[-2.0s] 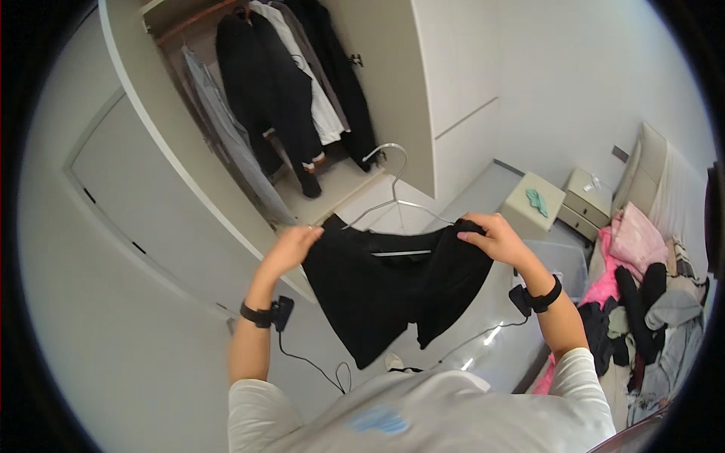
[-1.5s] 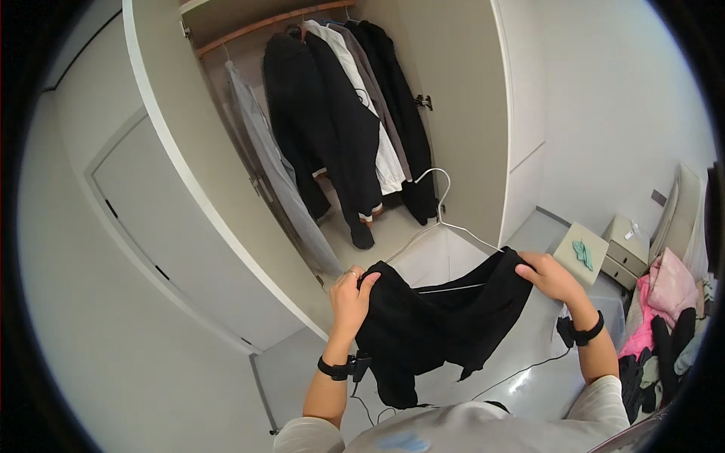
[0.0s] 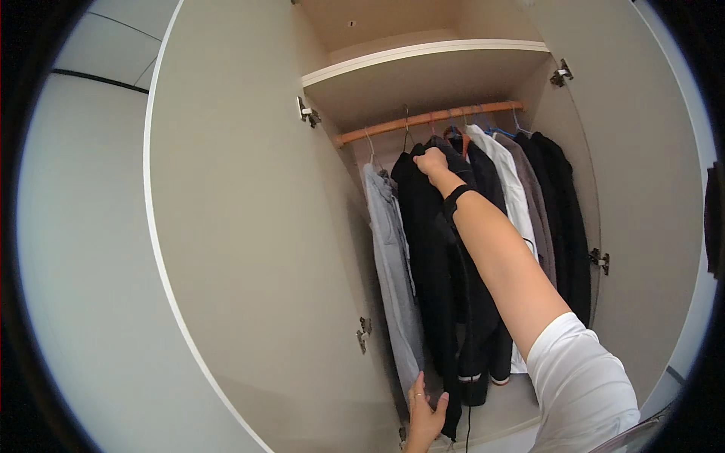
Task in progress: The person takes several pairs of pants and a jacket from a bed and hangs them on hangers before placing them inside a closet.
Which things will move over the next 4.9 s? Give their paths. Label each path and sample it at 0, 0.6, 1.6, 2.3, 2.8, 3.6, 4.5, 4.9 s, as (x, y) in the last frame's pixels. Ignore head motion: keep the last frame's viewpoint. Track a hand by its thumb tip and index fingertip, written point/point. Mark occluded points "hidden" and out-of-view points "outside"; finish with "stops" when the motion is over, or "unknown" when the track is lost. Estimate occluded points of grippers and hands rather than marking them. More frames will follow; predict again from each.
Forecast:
white wire hanger: (406, 142) (406, 157) hidden hidden hidden hidden hidden hidden
left hand: (446, 394)/(420, 375) (475, 387)/(453, 367) unknown
right hand: (414, 160)/(426, 156) (449, 258)/(457, 234) unknown

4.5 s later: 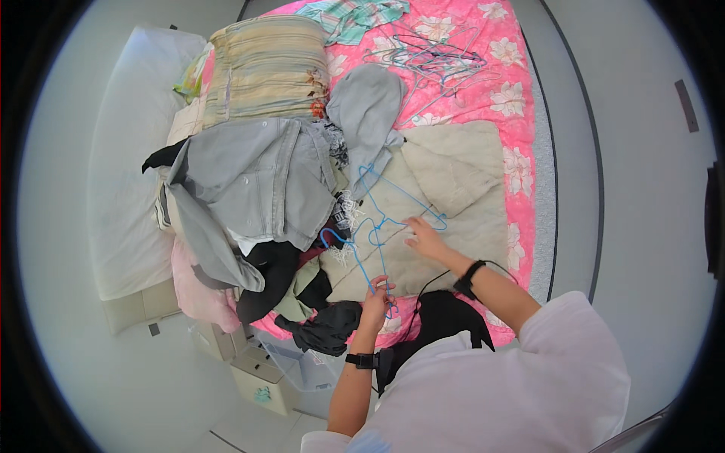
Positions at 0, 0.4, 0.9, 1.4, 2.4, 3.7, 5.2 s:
light gray sweatpants: (368, 116) (368, 116) (368, 116) (368, 116) (368, 116) (369, 117) (356, 237)
blue plastic hanger: (365, 255) (365, 258) (353, 260) (341, 247) (331, 257) (377, 144) (387, 170)
blue plastic hanger: (394, 206) (396, 205) (397, 200) (386, 221) (461, 118) (480, 135) (480, 135)
left hand: (386, 291)/(385, 277) (381, 302)/(384, 290) (356, 319)/(360, 316) (357, 305)/(365, 303) (347, 310)/(352, 308) (365, 345)/(360, 337) (351, 355)/(338, 343)
right hand: (405, 241)/(403, 226) (412, 235)/(412, 224) (422, 226)/(425, 226) (413, 261)/(418, 259) (478, 142)/(475, 140) (380, 189)/(385, 182) (384, 216)/(393, 208)

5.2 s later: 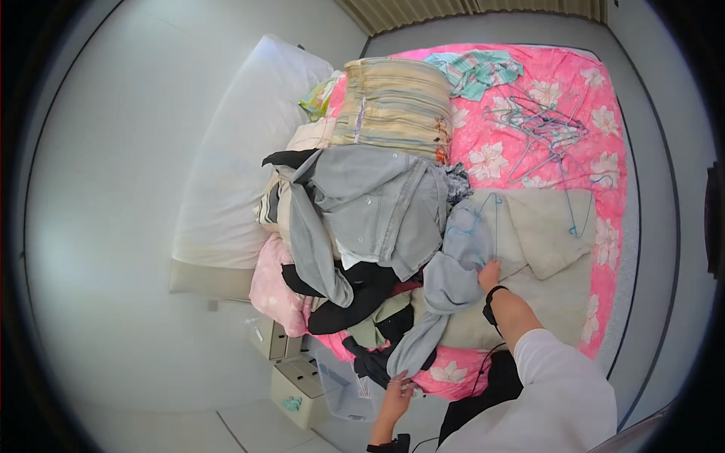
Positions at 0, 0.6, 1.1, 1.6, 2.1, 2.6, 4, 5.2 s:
light gray sweatpants: (451, 277) (368, 397) outside outside outside (404, 452) outside hidden
blue plastic hanger: (485, 226) (314, 335) (359, 372) (229, 428) outside (404, 452) outside outside
left hand: (410, 388)/(401, 374) (390, 390)/(348, 361) outside/(351, 452) outside (332, 422)/(342, 413) (335, 422)/(339, 412) outside unknown
right hand: (476, 268)/(486, 261) (380, 396)/(379, 385) (390, 395)/(390, 401) outside/(293, 451) outside outside outside outside

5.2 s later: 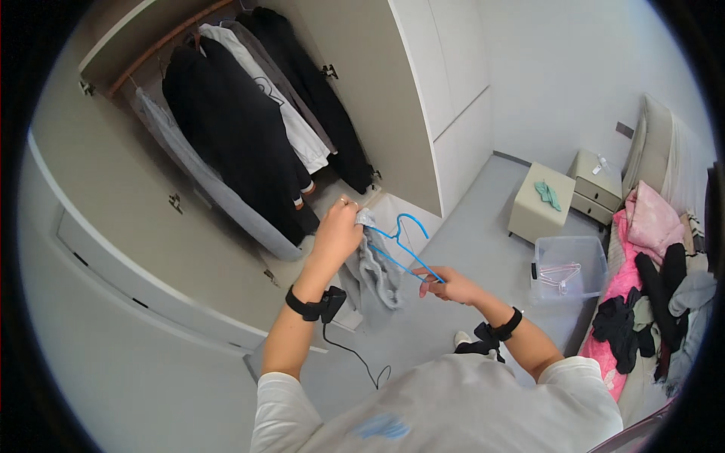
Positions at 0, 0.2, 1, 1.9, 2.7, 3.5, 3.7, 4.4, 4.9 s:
light gray sweatpants: (372, 272) (398, 237) (377, 234) (409, 233) (292, 183) (211, 173) (200, 159) (193, 77) hidden
blue plastic hanger: (397, 247) (405, 209) (346, 200) (380, 196) (181, 108) (146, 83) (139, 73) hidden hidden
left hand: (351, 222)/(356, 209) (372, 199)/(375, 176) (300, 216)/(296, 209) (357, 250)/(350, 253) (200, 167)/(208, 163) (153, 88)/(148, 102) (145, 76)/(139, 88) (221, 77)/(206, 70) (498, 248)/(512, 241)
right hand: (432, 289)/(414, 274) (439, 244)/(421, 225) (424, 191)/(412, 191) (406, 180)/(405, 171) (305, 158)/(292, 137) (322, 142)/(313, 130) (326, 138)/(318, 126) (360, 139)/(356, 129) (552, 168)/(556, 156)

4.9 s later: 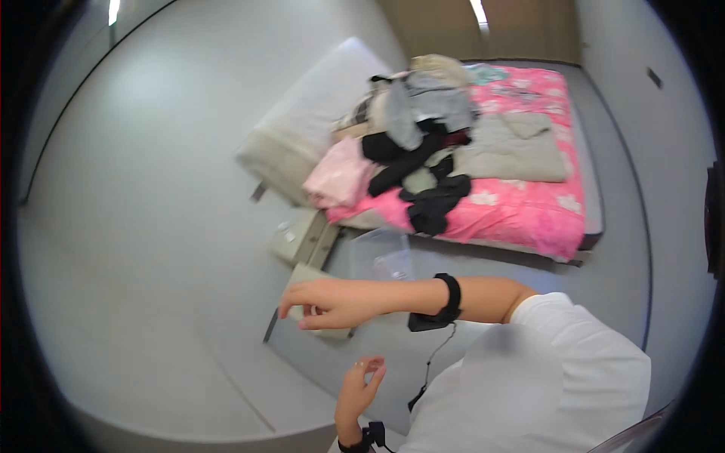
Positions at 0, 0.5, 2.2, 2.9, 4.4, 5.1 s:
blue plastic hanger: hidden hidden (538, 131) (515, 86) (490, 102) (472, 110)
left hand: (387, 373)/(377, 357) (495, 245)/(494, 234) (435, 186)/(419, 179) (446, 191)/(435, 186) (462, 91)/(477, 99) (499, 122)/(496, 121)
right hand: (305, 326)/(289, 316) (380, 83)/(373, 80) (541, 141)/(550, 145) (525, 94)/(525, 97) (507, 81)/(509, 87) (485, 108)/(481, 121)

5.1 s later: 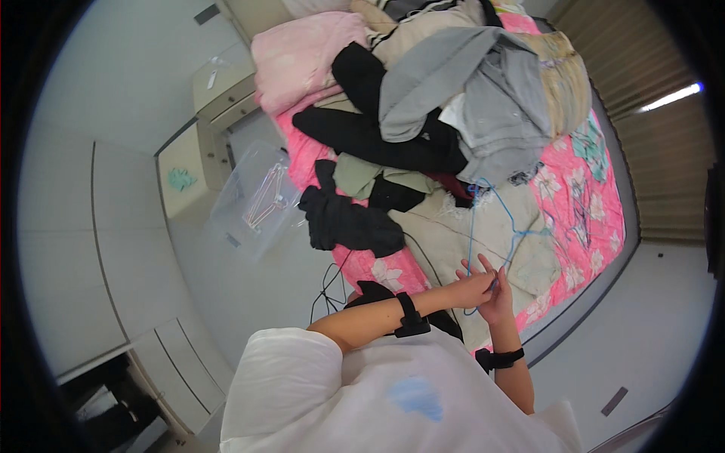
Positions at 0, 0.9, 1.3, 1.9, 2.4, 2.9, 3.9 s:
blue plastic hanger: (496, 232) (641, 418) (590, 318) (573, 101) (615, 183) (602, 178) (599, 241)
charcoal garment: (349, 223) (352, 225) (383, 174) (566, 266) (447, 213) (493, 287) (491, 289)
left hand: (486, 292)/(490, 281) (358, 217)/(348, 215) (371, 159)/(365, 155) unknown
right hand: (501, 267)/(480, 256) (618, 432)/(626, 422) (552, 341)/(557, 327) (520, 145)/(530, 114) (558, 209)/(557, 209) (566, 285)/(570, 282) (556, 318)/(560, 317)

